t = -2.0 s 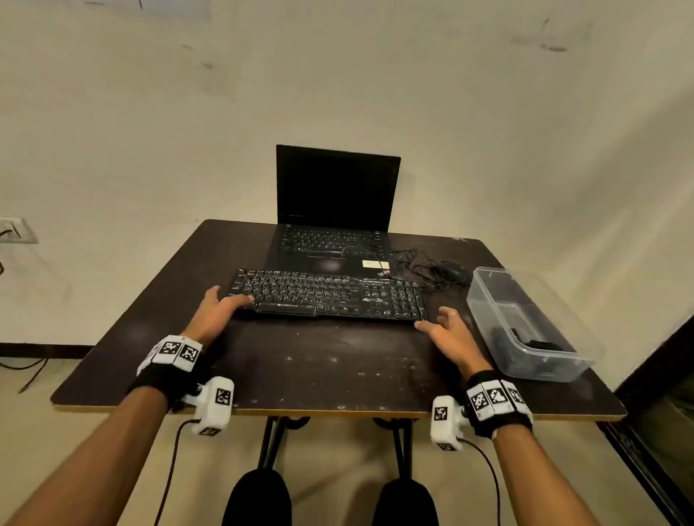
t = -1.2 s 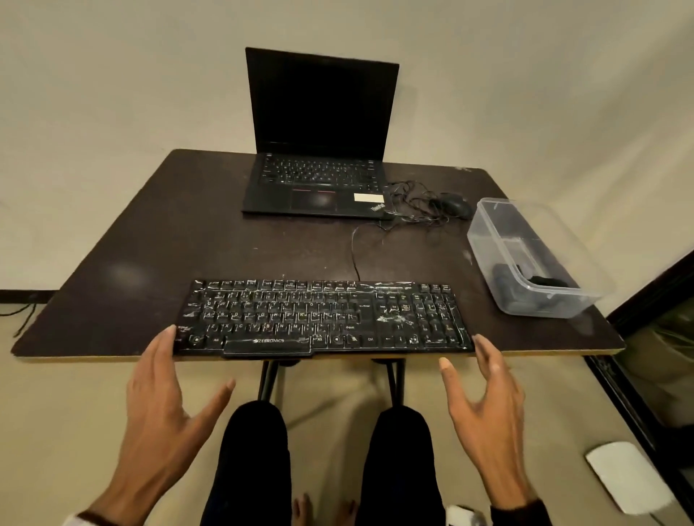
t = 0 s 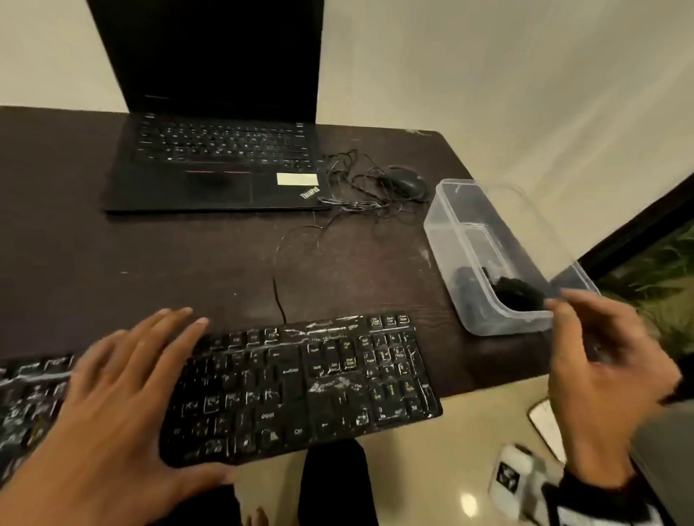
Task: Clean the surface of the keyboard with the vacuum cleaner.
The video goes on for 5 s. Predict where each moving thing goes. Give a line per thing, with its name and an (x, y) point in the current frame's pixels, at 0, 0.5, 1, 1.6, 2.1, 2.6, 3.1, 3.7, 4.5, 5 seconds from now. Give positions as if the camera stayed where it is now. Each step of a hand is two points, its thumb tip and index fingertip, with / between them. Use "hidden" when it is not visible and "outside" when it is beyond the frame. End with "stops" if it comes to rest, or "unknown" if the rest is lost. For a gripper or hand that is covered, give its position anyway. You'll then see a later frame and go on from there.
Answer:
black wired keyboard: (184, 403) (216, 395) (203, 399) (207, 416) (202, 409) (195, 410) (198, 408) (191, 418) (172, 415) (149, 416)
black handheld cleaner with brush tip: (517, 293) (517, 293) (511, 267) (503, 233) (455, 265) (429, 272) (427, 279) (401, 305) (401, 297) (383, 304)
left hand: (240, 489)/(212, 336) (249, 437)/(246, 333) (264, 456)/(231, 348) (261, 500)/(242, 315) (263, 465)/(242, 307) (263, 469)/(238, 313) (259, 467)/(239, 311) (322, 460)/(284, 316) (277, 478)/(256, 316) (274, 475)/(242, 318)
right hand: (565, 304)/(559, 297) (475, 289)/(485, 268) (465, 295)/(478, 280) (495, 239)/(511, 214) (456, 261)/(449, 240) (422, 289)/(428, 252) (426, 290)/(434, 250) (392, 326)/(420, 261) (398, 304)/(392, 279) (368, 318)/(379, 281)

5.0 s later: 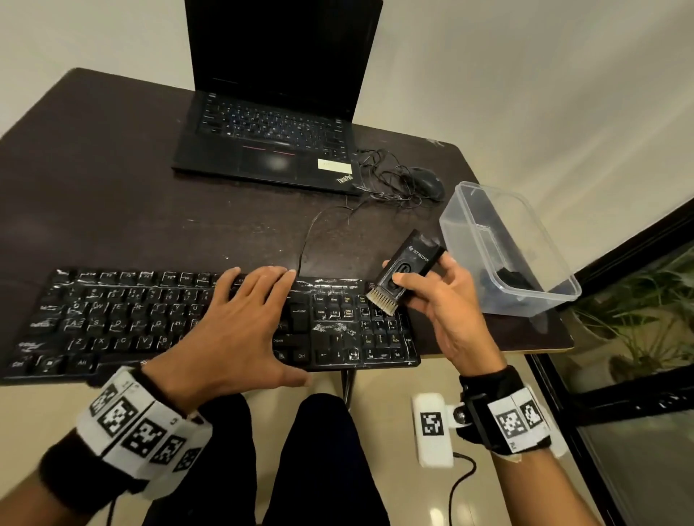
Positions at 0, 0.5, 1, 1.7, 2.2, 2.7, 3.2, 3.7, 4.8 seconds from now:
black wired keyboard: (222, 323) (222, 323) (224, 324) (222, 324) (203, 324) (204, 326) (203, 324) (202, 325) (208, 327)
black handheld cleaner with brush tip: (407, 270) (405, 269) (402, 273) (416, 271) (406, 267) (406, 260) (403, 257) (394, 262) (395, 266)
left hand: (317, 378)/(294, 265) (319, 379)/(295, 275) (319, 379)/(293, 279) (348, 376)/(311, 270) (333, 378)/(291, 277) (333, 378)/(288, 279) (335, 377)/(294, 278) stops
right hand: (395, 278)/(406, 251) (394, 275)/(396, 254) (389, 274)/(400, 254) (400, 283)/(417, 255) (396, 281)/(399, 253) (392, 276)/(397, 251) (389, 275)/(390, 248) (380, 280)/(380, 253) (379, 282)/(379, 254)

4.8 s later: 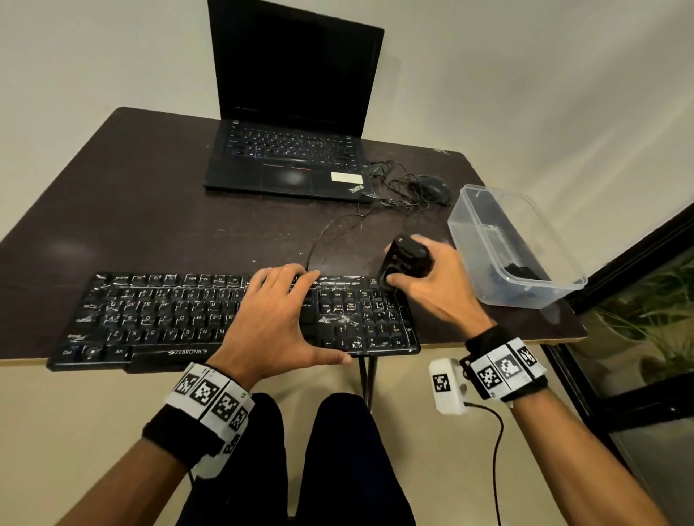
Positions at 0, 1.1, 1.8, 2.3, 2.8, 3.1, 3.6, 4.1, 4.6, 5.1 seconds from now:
black handheld cleaner with brush tip: (404, 261) (378, 263) (373, 266) (366, 261) (359, 259) (364, 253) (350, 256) (350, 253) (342, 261) (342, 258)
left hand: (353, 360)/(314, 278) (351, 360)/(315, 276) (351, 360)/(314, 276) (351, 362)/(313, 274) (351, 362)/(312, 272) (352, 362)/(312, 269) (353, 362)/(310, 272) (353, 362)/(310, 269) (312, 361)/(269, 277) (313, 360)/(272, 277)
right hand: (390, 277)/(389, 252) (369, 279)/(365, 256) (364, 283)/(361, 258) (357, 281)/(356, 255) (351, 280)/(349, 255) (355, 273)/(353, 248) (343, 277)/(341, 252) (341, 274)/(338, 251) (334, 281)/(323, 257) (334, 280)/(326, 255)

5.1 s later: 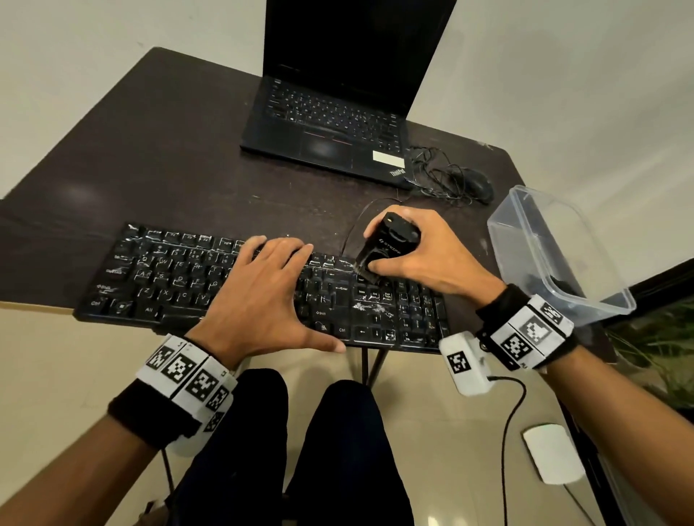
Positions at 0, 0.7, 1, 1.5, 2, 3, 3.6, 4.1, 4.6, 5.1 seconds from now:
black handheld cleaner with brush tip: (387, 245) (376, 238) (360, 244) (358, 239) (390, 236) (377, 239) (385, 238) (366, 236) (353, 245) (380, 247)
right hand: (374, 267)/(370, 239) (364, 265)/(360, 239) (352, 266)/(347, 240) (348, 263)/(345, 238) (379, 260)/(377, 236) (365, 265)/(364, 240) (369, 265)/(369, 239) (356, 265)/(353, 238) (345, 265)/(342, 240) (372, 266)/(372, 242)

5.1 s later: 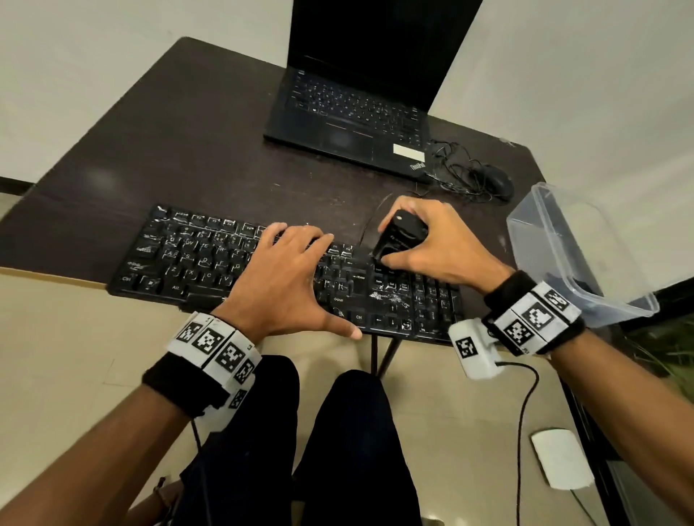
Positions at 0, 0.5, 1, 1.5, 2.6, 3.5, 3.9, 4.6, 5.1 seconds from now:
black handheld cleaner with brush tip: (399, 239) (451, 244) (463, 252) (480, 252) (474, 262) (465, 256) (469, 254) (452, 254) (441, 255)
right hand: (390, 258)/(390, 234) (433, 266)/(440, 242) (442, 271)/(454, 248) (460, 271)/(473, 249) (452, 281)/(464, 258) (447, 274)/(458, 253) (456, 269)/(455, 252) (439, 275)/(437, 253) (428, 276)/(427, 254)

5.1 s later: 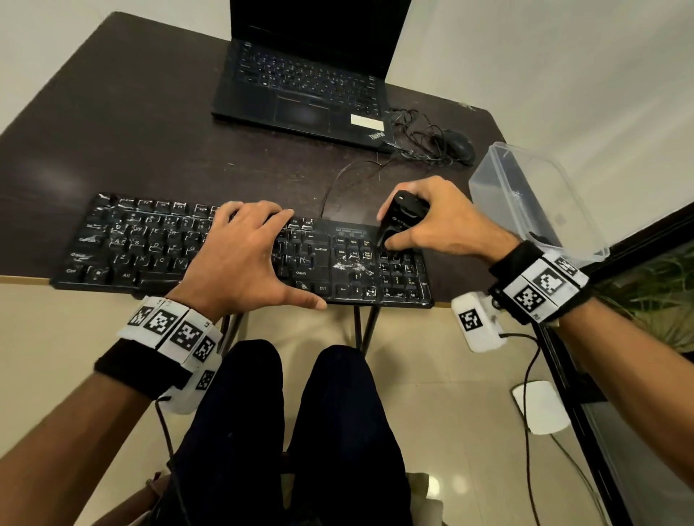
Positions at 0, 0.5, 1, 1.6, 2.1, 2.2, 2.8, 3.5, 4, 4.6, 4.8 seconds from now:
black handheld cleaner with brush tip: (401, 219) (395, 220) (430, 223) (439, 234) (444, 236) (443, 239) (448, 248) (440, 239) (448, 261) (451, 267) (453, 271)
right hand: (391, 241)/(387, 219) (383, 244)/(383, 222) (411, 244)/(415, 224) (425, 257)/(423, 237) (426, 259)/(426, 238) (428, 262)/(429, 241) (428, 269)/(433, 247) (419, 259)/(426, 242) (428, 283)/(438, 265) stops

